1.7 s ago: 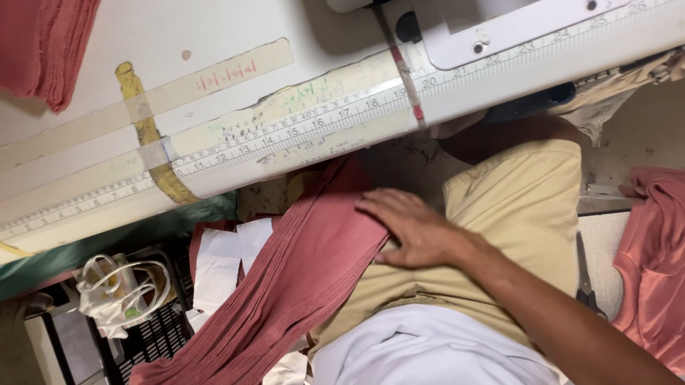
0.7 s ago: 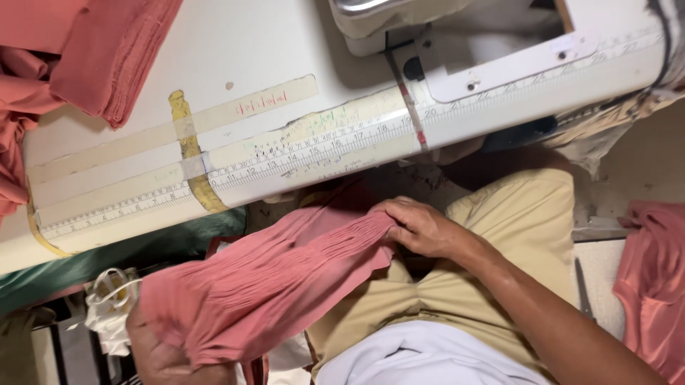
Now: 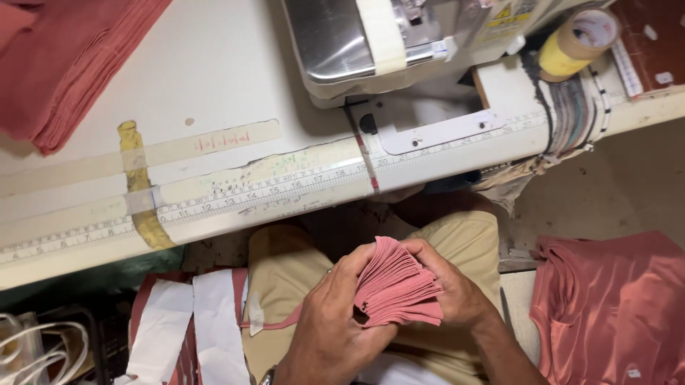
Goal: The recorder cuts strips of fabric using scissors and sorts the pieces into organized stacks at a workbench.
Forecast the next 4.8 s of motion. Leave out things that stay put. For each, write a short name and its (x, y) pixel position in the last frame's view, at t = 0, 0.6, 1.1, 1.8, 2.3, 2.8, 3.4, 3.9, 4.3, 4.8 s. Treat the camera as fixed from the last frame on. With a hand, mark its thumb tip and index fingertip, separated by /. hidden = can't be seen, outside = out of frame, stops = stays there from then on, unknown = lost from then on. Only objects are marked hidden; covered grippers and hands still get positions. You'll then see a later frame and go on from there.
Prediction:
bundle of pink fabric strips: (396, 287) (372, 299) (374, 306) stops
left hand: (389, 322)/(380, 246) (352, 323)/(353, 280) (338, 306)/(349, 291) (339, 313)/(345, 282) (332, 318)/(339, 286) (334, 311)/(345, 290) (332, 312)/(347, 286) (343, 310)/(348, 284) (339, 304)/(346, 284) (339, 307)/(341, 271)
right hand: (399, 315)/(393, 254) (385, 318)/(376, 269) (385, 317)/(376, 278) (375, 319)/(368, 272) (383, 323)/(374, 268) (379, 321)/(372, 272) (380, 323)/(374, 267) (377, 324)/(371, 272) stops

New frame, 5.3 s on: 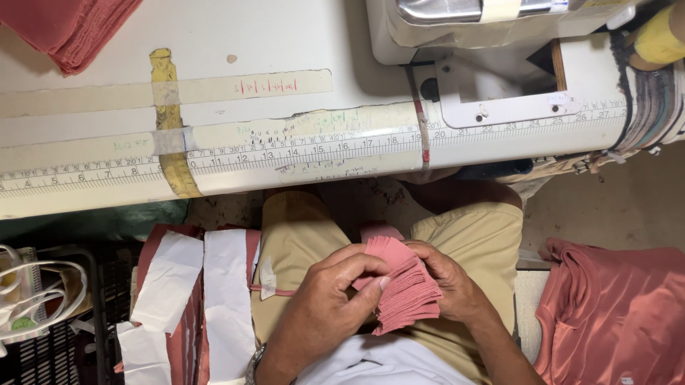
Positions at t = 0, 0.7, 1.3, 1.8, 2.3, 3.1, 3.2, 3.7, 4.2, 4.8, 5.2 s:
bundle of pink fabric strips: (402, 283) (397, 284) (397, 284) (395, 286) (394, 280) stops
left hand: (384, 287)/(390, 277) (384, 291)/(385, 282) (378, 284)/(382, 278) (374, 278)/(373, 275) (366, 279)/(386, 272) (365, 271)/(363, 269) (361, 276)/(367, 273) (371, 287)/(373, 285) (363, 277)/(362, 281) (386, 305)/(380, 279) (386, 305)/(380, 280)
right hand: (404, 301)/(399, 255) (401, 303)/(395, 259) (403, 303)/(395, 255) (399, 308)/(394, 261) (402, 309)/(395, 258) (401, 305)/(399, 247) (399, 304)/(401, 241) stops

